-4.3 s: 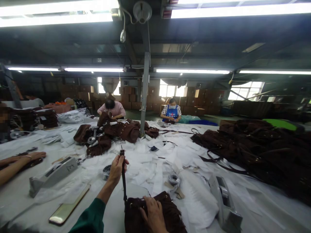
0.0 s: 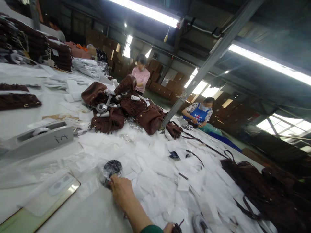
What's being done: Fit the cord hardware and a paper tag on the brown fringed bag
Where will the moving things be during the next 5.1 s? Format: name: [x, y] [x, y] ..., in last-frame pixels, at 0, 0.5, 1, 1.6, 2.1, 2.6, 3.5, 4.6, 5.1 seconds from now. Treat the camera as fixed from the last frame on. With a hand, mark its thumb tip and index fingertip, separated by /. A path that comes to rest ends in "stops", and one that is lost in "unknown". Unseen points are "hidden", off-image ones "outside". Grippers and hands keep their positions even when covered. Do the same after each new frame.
right hand: [111, 182]/[111, 182] [115, 217]/[113, 219] outside [182, 190]/[180, 188] [170, 180]/[172, 181] [203, 165]/[199, 164] outside outside outside

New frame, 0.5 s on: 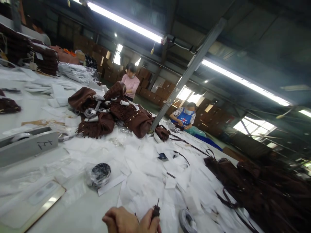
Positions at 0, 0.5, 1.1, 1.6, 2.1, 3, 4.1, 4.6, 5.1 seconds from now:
clear plastic sleeve: hidden hidden hidden hidden hidden outside outside outside [146, 222]
right hand: [103, 215]/[101, 218] outside [167, 184]/[167, 183] [158, 178]/[160, 179] [185, 160]/[182, 160] outside outside outside [163, 182]/[166, 168]

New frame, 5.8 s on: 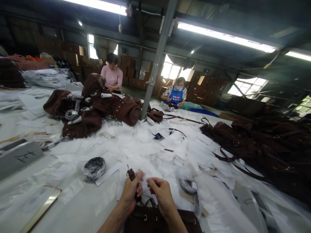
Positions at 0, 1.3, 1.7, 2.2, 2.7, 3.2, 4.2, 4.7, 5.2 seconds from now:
brown fringed bag with buckle strap: [163, 221] [163, 220] [166, 218] [168, 217] [168, 218] [176, 210] [168, 215] [163, 216] [164, 214]
clear plastic sleeve: [145, 188] [148, 186] [154, 181] [154, 180] [153, 179] [150, 180] [154, 178] [151, 182] [153, 179]
left hand: [144, 172]/[143, 175] [143, 170]/[143, 180] [139, 167]/[140, 169] [149, 175]/[145, 183] [151, 178]/[146, 178] [150, 180]/[143, 178] [150, 175]/[146, 183] [149, 179]/[149, 186] [151, 179]/[148, 177]
right hand: [148, 176]/[146, 182] [153, 176]/[151, 182] [160, 174]/[157, 176] [161, 173]/[158, 177] [159, 173]/[156, 181] [155, 176]/[150, 185] [162, 172]/[156, 174] [156, 174]/[153, 182] [160, 173]/[155, 177]

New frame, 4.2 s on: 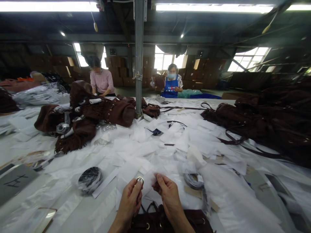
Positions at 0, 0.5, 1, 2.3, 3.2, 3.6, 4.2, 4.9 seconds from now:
clear plastic sleeve: [150, 181] [146, 187] [149, 182] [150, 184] [149, 188] [146, 187] [155, 179] [151, 176]
left hand: [143, 179]/[142, 188] [144, 183]/[146, 191] [145, 183]/[144, 180] [143, 181]/[141, 188] [148, 188]/[145, 193] [144, 187]/[142, 177] [147, 188]/[149, 186] [146, 185]/[143, 181]
right hand: [157, 174]/[153, 176] [151, 177]/[149, 186] [156, 174]/[152, 179] [158, 172]/[152, 179] [152, 175]/[148, 187] [149, 179]/[146, 191] [160, 172]/[155, 186] [152, 182]/[149, 193]

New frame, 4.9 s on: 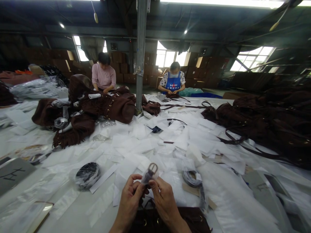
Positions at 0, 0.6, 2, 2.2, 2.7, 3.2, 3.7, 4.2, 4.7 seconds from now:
brown fringed bag with buckle strap: [166, 221] [167, 220] [171, 224] [177, 226] outside outside outside outside outside
clear plastic sleeve: [150, 173] [148, 172] [155, 170] [155, 171] [159, 180] [146, 204] [154, 206] [146, 203] [146, 203]
left hand: [144, 182]/[141, 178] [143, 182]/[138, 170] [143, 184]/[148, 200] [143, 192]/[148, 200] [151, 209]/[150, 196] outside/[130, 209] outside/[142, 223] outside/[133, 209] outside
right hand: [151, 179]/[147, 190] [145, 182]/[143, 194] [155, 174]/[151, 185] [155, 175]/[150, 186] [155, 186]/[157, 205] unknown

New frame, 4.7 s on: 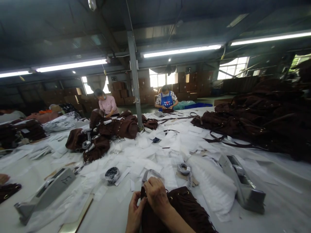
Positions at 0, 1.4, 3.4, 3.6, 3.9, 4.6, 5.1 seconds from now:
brown fringed bag with buckle strap: [176, 210] [179, 206] hidden hidden hidden [166, 206] [174, 210]
clear plastic sleeve: [150, 173] [154, 182] hidden hidden hidden [147, 181] [150, 182]
right hand: [146, 186]/[145, 190] [157, 173]/[156, 175] unknown

